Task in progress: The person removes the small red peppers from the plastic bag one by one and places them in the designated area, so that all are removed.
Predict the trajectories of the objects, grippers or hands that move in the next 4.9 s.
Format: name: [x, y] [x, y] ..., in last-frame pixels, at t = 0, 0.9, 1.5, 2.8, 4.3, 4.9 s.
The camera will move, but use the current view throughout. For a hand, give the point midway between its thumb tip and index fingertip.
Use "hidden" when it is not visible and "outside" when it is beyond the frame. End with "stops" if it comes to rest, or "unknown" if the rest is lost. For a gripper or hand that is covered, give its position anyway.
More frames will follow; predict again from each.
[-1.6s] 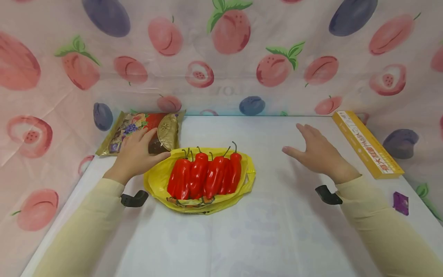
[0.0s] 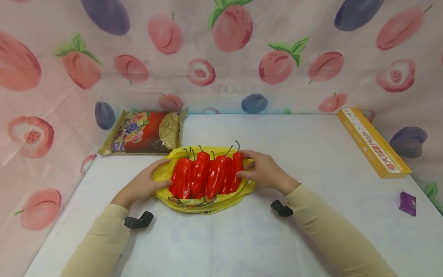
small red pepper: [236, 170] [235, 170] [237, 167] [306, 158] [348, 161] [345, 161]
right hand: [238, 163] [232, 163] [234, 158] [301, 148] [346, 153] [346, 153]

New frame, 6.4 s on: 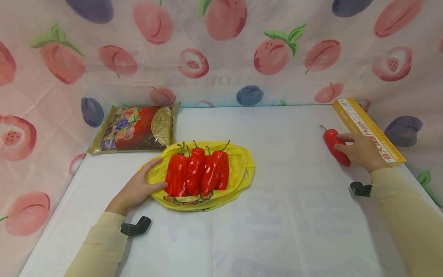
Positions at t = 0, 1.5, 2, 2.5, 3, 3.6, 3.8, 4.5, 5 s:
right hand: [337, 141] [341, 135] [332, 125] [287, 139] [250, 157] [227, 168] [222, 169] [213, 166] [208, 166]

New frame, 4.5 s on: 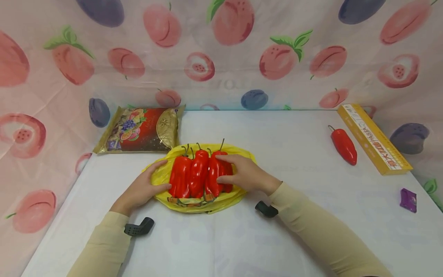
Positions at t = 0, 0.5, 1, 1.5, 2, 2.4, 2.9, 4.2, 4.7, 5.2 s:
small red pepper: [216, 173] [214, 173] [213, 173] [213, 172] [214, 169] [226, 163] [255, 147] [310, 144] [319, 146] [321, 149]
right hand: [217, 168] [212, 168] [208, 168] [209, 166] [212, 162] [224, 152] [253, 140] [309, 137] [318, 138] [320, 142]

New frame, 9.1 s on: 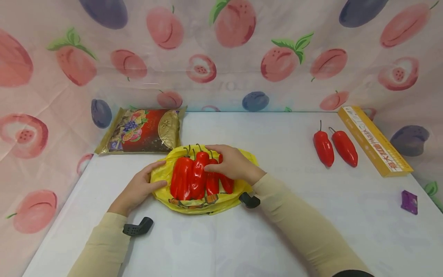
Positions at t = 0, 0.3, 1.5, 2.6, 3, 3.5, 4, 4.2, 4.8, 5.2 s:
small red pepper: [199, 174] [199, 174] [198, 172] [198, 170] [204, 165] [216, 157] [243, 149] [256, 147] [283, 147] [296, 150]
right hand: [206, 157] [200, 160] [195, 164] [192, 166] [199, 161] [212, 153] [241, 145] [254, 143] [282, 142] [294, 144]

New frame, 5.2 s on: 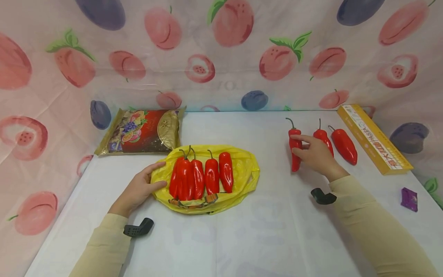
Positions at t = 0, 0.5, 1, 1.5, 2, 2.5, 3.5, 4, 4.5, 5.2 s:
right hand: [293, 143] [298, 144] [300, 141] [301, 142] [301, 141] [300, 142] [301, 142] [301, 130] [271, 136] [206, 160]

